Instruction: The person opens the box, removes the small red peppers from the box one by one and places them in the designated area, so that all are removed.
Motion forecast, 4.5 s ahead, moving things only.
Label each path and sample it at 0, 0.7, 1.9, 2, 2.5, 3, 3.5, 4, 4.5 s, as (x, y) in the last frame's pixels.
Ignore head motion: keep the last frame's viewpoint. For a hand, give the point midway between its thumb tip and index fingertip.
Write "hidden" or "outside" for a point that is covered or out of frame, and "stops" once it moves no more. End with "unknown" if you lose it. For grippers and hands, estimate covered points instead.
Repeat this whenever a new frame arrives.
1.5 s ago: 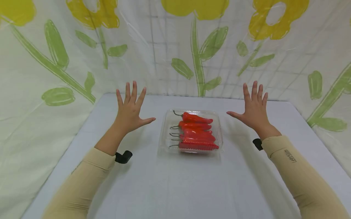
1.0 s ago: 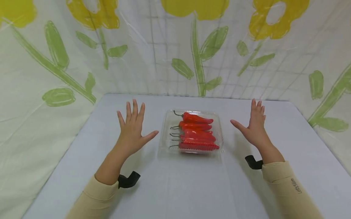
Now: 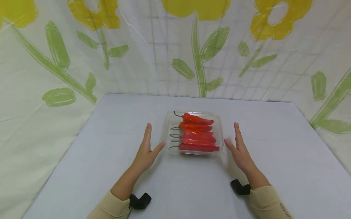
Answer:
clear plastic clamshell box: (192, 133) (191, 133) (190, 132) (190, 132) (190, 132) (190, 132) (191, 131) (191, 129) (190, 125)
left hand: (154, 133) (161, 139) (159, 141) (159, 141) (159, 140) (160, 140) (159, 134) (159, 117) (160, 111)
right hand: (227, 131) (214, 141) (215, 141) (215, 141) (216, 142) (217, 140) (219, 132) (217, 117) (213, 109)

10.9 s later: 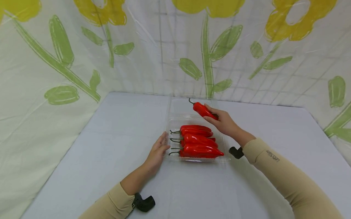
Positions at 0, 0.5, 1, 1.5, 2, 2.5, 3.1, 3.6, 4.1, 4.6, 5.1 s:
red pepper: (204, 111) (214, 110) (224, 108) (231, 109) (235, 106) (232, 108) (228, 109) stops
right hand: (203, 111) (212, 107) (224, 103) (230, 103) (234, 102) (231, 107) (227, 110) (225, 109) (224, 108) (211, 116) (199, 126)

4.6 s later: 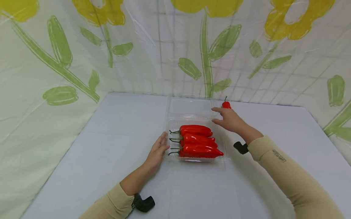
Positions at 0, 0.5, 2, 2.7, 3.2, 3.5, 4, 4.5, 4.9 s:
red pepper: (195, 131) (195, 131) (193, 131) (190, 128) (194, 120) (199, 118) (208, 115) (222, 105) (233, 102)
right hand: (210, 116) (198, 126) (190, 133) (187, 128) (192, 120) (197, 116) (207, 111) (223, 102) (234, 101)

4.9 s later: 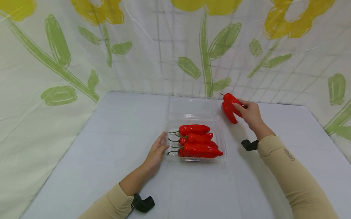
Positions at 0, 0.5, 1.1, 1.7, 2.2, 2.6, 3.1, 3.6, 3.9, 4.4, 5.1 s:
red pepper: (233, 102) (241, 105) (247, 106) (242, 107) (240, 109) (240, 110) (238, 110) stops
right hand: (234, 101) (242, 103) (246, 108) (243, 111) (241, 116) (240, 117) (232, 110) (226, 111) (219, 116) (210, 122) (196, 137)

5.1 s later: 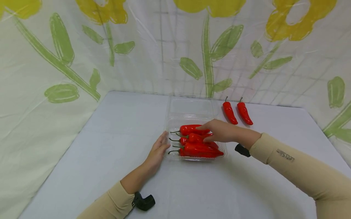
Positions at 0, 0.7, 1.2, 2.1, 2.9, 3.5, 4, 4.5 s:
red pepper: (200, 139) (197, 139) (195, 139) (193, 137) (196, 131) (203, 129) (215, 122) (225, 118)
right hand: (197, 137) (195, 140) (190, 142) (189, 138) (193, 132) (202, 129) (216, 123) (227, 119)

